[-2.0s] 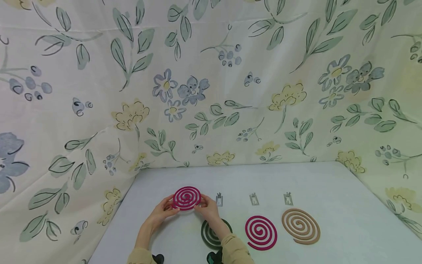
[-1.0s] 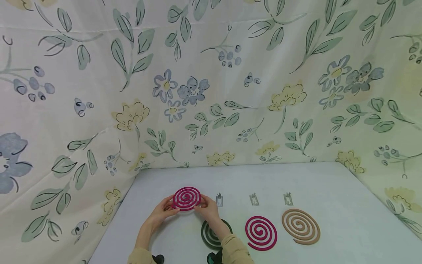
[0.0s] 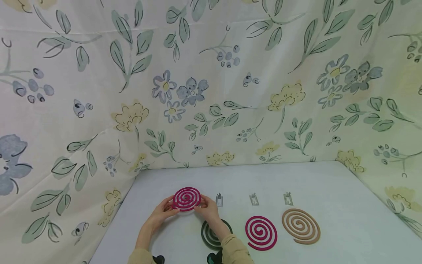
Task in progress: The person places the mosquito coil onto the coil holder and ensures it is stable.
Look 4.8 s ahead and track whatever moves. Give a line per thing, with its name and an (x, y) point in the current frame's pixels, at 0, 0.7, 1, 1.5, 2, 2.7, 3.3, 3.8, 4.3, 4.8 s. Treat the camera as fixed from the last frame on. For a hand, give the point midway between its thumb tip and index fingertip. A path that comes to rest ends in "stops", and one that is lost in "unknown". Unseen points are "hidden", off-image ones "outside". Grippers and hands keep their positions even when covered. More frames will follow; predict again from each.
right hand: (196, 203) (197, 203) (197, 202) (197, 202) (198, 203) (199, 203) (200, 203) (202, 205) (203, 210) (209, 214)

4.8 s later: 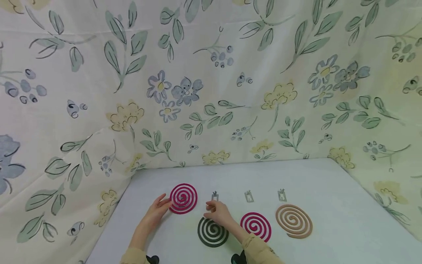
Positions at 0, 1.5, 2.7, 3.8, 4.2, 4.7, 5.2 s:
left hand: (167, 200) (202, 209) (204, 229) (205, 230) (206, 231) stops
right hand: (205, 211) (225, 223) (226, 237) stops

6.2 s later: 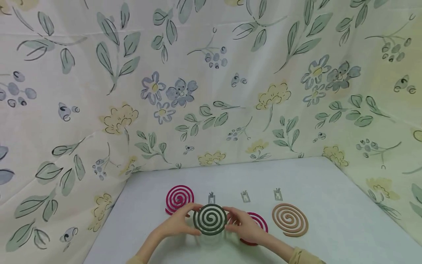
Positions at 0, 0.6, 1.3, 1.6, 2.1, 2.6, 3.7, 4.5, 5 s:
dark green mosquito coil: (210, 219) (209, 204) (212, 191) (213, 187) (213, 181) (212, 180) (213, 183) (213, 189) (213, 189)
left hand: (202, 221) (201, 208) (204, 195) (203, 191) (200, 187) (200, 186) (203, 191) (204, 196) (204, 196)
right hand: (222, 219) (224, 205) (224, 192) (225, 187) (224, 182) (223, 181) (223, 186) (224, 192) (223, 192)

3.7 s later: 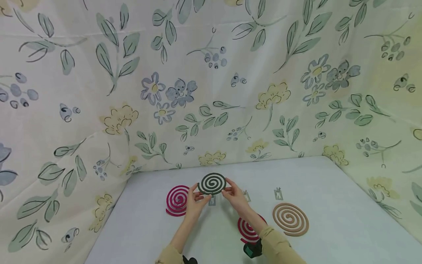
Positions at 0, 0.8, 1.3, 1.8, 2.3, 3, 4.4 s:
right hand: (223, 186) (224, 192) stops

